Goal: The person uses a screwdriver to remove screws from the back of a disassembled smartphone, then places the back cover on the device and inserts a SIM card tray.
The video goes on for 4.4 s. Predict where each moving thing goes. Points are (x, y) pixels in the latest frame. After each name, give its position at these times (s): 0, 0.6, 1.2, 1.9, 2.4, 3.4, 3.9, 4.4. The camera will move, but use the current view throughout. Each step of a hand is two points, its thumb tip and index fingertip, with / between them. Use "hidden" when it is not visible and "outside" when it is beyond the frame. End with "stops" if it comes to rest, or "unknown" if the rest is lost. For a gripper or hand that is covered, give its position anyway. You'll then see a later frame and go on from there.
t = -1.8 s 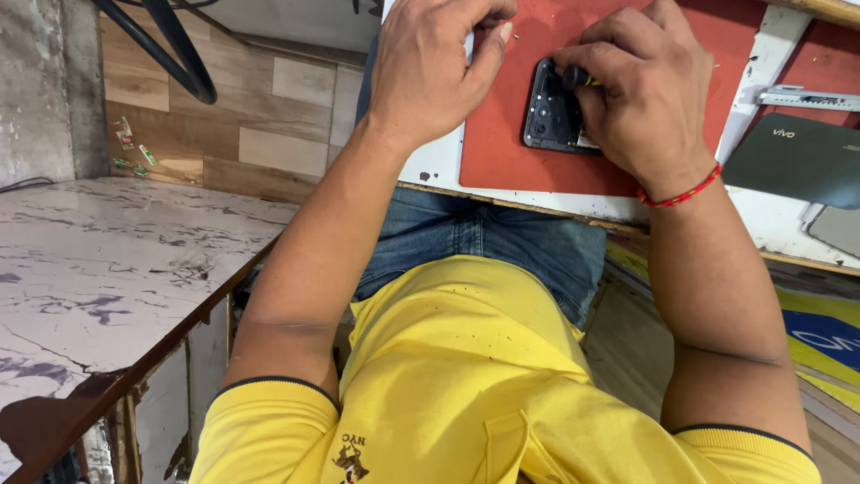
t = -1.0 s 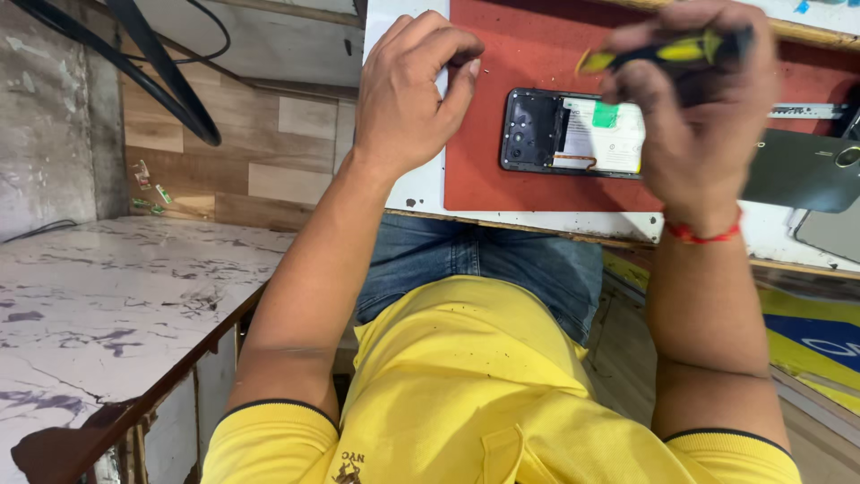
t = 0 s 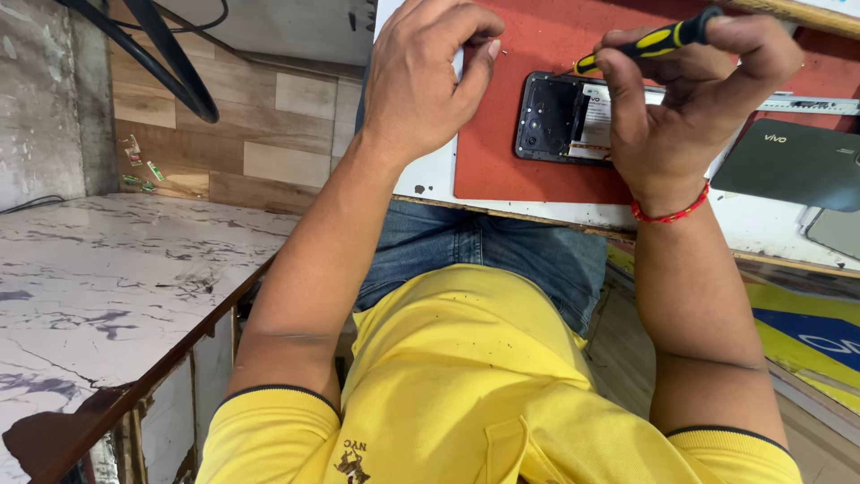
black and yellow screwdriver: (645, 44) (592, 20) (587, 36) (574, 84) (563, 55) (660, 71) (588, 103) (585, 112)
left hand: (492, 43)/(490, 36) (489, 47)/(492, 32) (508, 73)/(514, 59) (489, 73)/(489, 65) (500, 75)/(494, 66) (482, 81)/(484, 72) (522, 98)/(524, 92) (541, 105)/(541, 110)
right hand: (612, 56)/(712, 37) (555, 64)/(617, 14) (563, 56)/(610, 25) (550, 96)/(602, 74) (546, 78)/(589, 57) (611, 94)/(701, 55) (552, 127)/(590, 79) (571, 122)/(585, 95)

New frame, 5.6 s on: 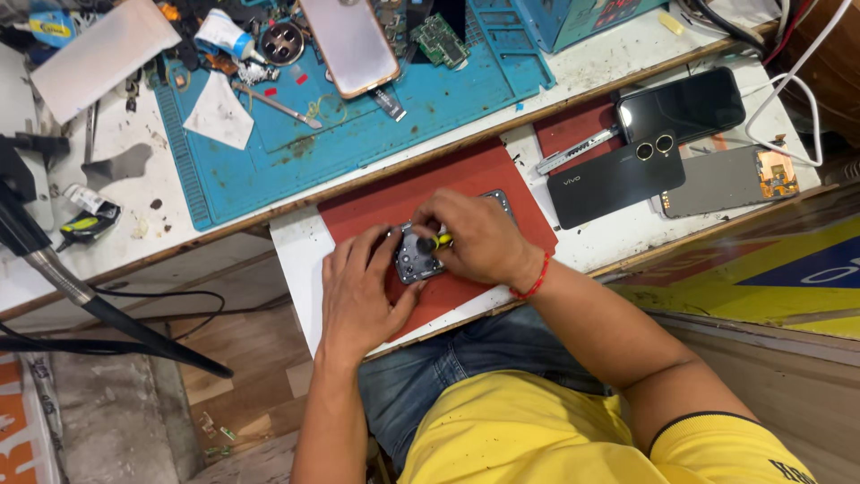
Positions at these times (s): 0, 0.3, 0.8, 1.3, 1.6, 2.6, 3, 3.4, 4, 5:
black and yellow screwdriver: (437, 242) (472, 224) (445, 244) (428, 256) (407, 275) (424, 245) (416, 266) (412, 291) (435, 276) (473, 240)
left hand: (423, 292)/(398, 234) (417, 280)/(388, 227) (403, 276)/(373, 225) (401, 276)/(376, 225) (403, 285)/(375, 223) (397, 275)/(363, 223) (397, 274)/(366, 221) (392, 272)/(361, 221) (396, 272)/(367, 223) (393, 271)/(364, 230)
right hand: (434, 245)/(424, 224) (479, 237)/(460, 217) (442, 251)/(431, 237) (432, 260)/(414, 251) (417, 264)/(411, 262) (428, 251)/(405, 246) (417, 255)/(403, 257) (412, 269)/(393, 261) (421, 263)/(401, 255) (431, 237)/(434, 226)

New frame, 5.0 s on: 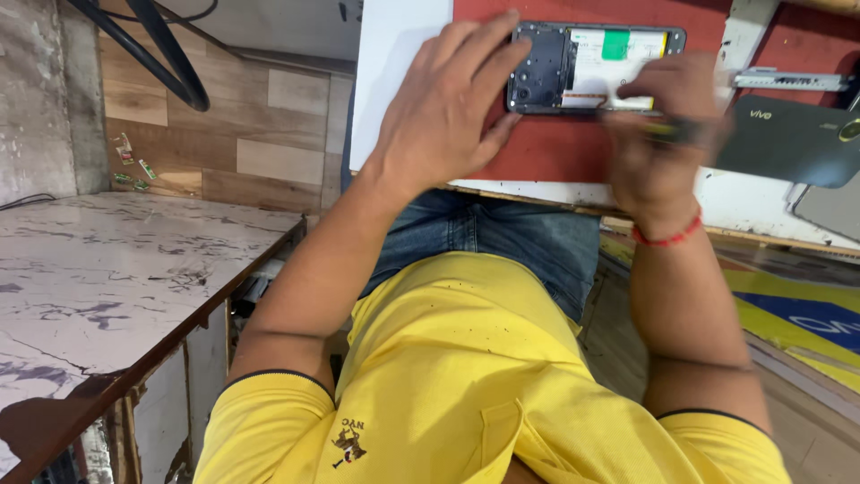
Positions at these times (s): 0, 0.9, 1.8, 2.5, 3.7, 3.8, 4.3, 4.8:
black and yellow screwdriver: (661, 130) (656, 95) (623, 110) (619, 122) hidden hidden hidden hidden
left hand: (510, 121)/(524, 41) (509, 125)/(516, 60) (507, 127)/(516, 66) (513, 130)/(524, 68) (513, 132)/(525, 64) (510, 139)/(525, 68) (513, 143)/(523, 80) (504, 146)/(513, 84)
right hand: (603, 99)/(620, 86) (618, 98)/(731, 73) (577, 113)/(676, 105) (570, 116)/(689, 119) (562, 114)/(565, 64) (563, 127)/(529, 97) (568, 142)/(544, 106) (547, 134)/(526, 92)

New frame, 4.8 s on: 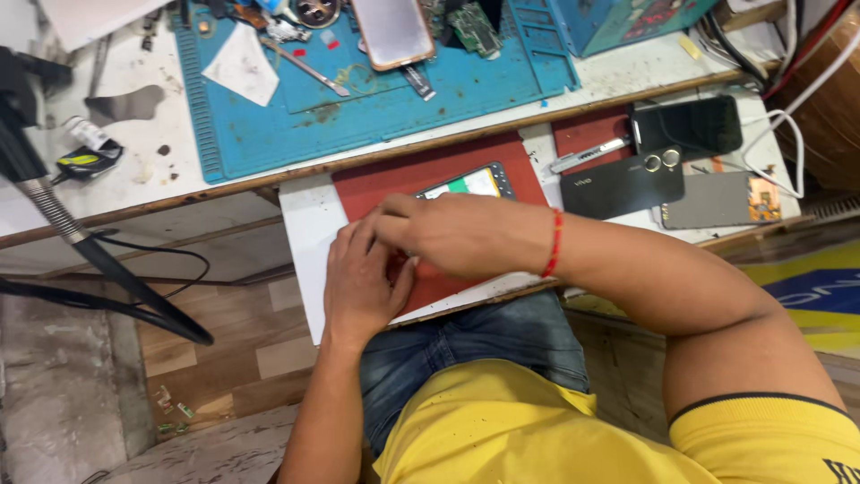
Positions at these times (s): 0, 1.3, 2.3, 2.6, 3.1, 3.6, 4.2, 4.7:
black and yellow screwdriver: hidden hidden hidden hidden (406, 251) (406, 249) (397, 255) (479, 212)
left hand: (410, 263)/(396, 223) (409, 273)/(403, 230) (414, 269)/(405, 231) (415, 289)/(412, 228) (413, 270)/(411, 226) (408, 268)/(401, 221) (403, 275)/(396, 228) (411, 271)/(395, 228)
right hand: (420, 253)/(392, 234) (405, 261)/(390, 236) (429, 252)/(410, 219) (410, 290)/(397, 260) (416, 272)/(400, 259) (401, 257)/(409, 254) (402, 268)/(410, 268) (467, 208)/(484, 192)

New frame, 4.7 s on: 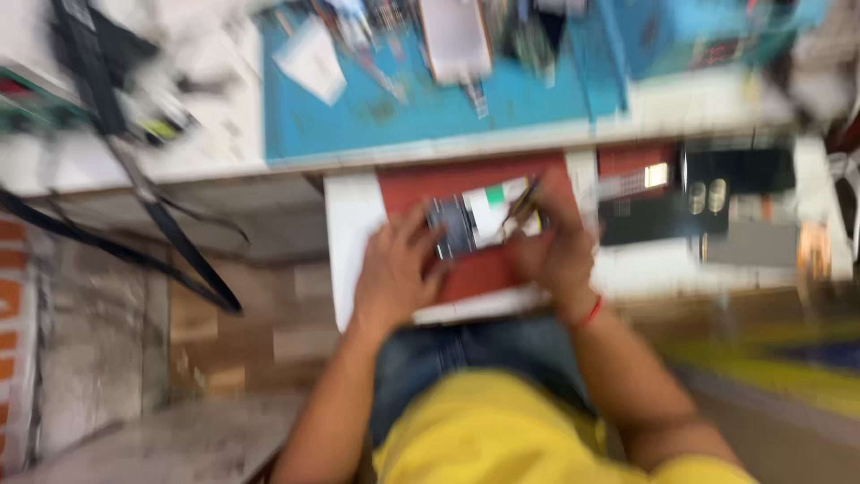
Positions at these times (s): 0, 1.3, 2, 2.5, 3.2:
black and yellow screwdriver: (521, 208) (569, 172) stops
dark vivo back cover: (662, 212) (580, 182) (500, 213) (486, 213) (492, 210)
left hand: (449, 260)/(440, 217) (460, 268)/(442, 215) (470, 271)/(452, 229) (451, 254)/(449, 216) (461, 252)/(458, 205)
right hand: (510, 204)/(528, 188) (594, 206)/(659, 156) (526, 223)/(560, 178) (542, 222)/(548, 203) (536, 233)/(537, 210)

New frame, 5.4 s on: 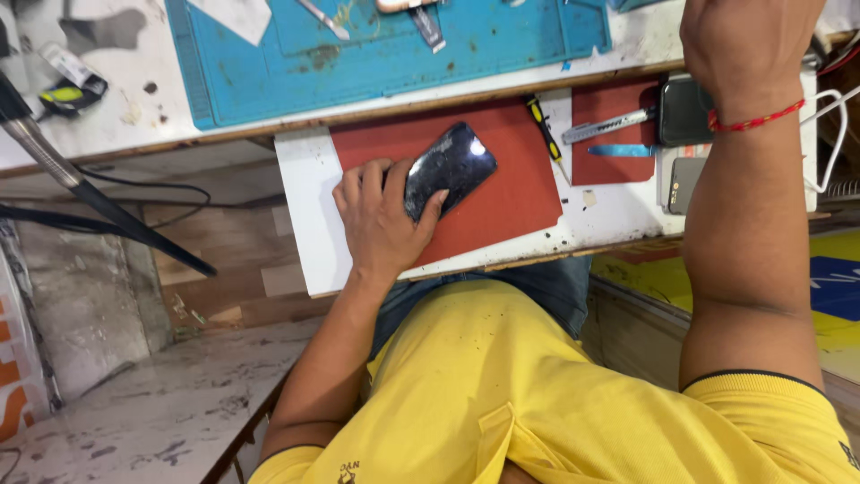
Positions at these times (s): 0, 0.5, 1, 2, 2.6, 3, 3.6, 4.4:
smartphone with cracked screen: (443, 172) (445, 174) (432, 189) stops
small red and white SIM card: hidden hidden hidden (477, 193) (462, 198) (464, 207) (473, 210) (480, 202)
left hand: (443, 195)/(410, 163) (452, 193)/(424, 164) (470, 189)/(478, 186) (472, 202)/(476, 184) (455, 198)/(462, 191) (455, 208)/(460, 203) (470, 221)/(473, 201) (472, 209)/(474, 197)

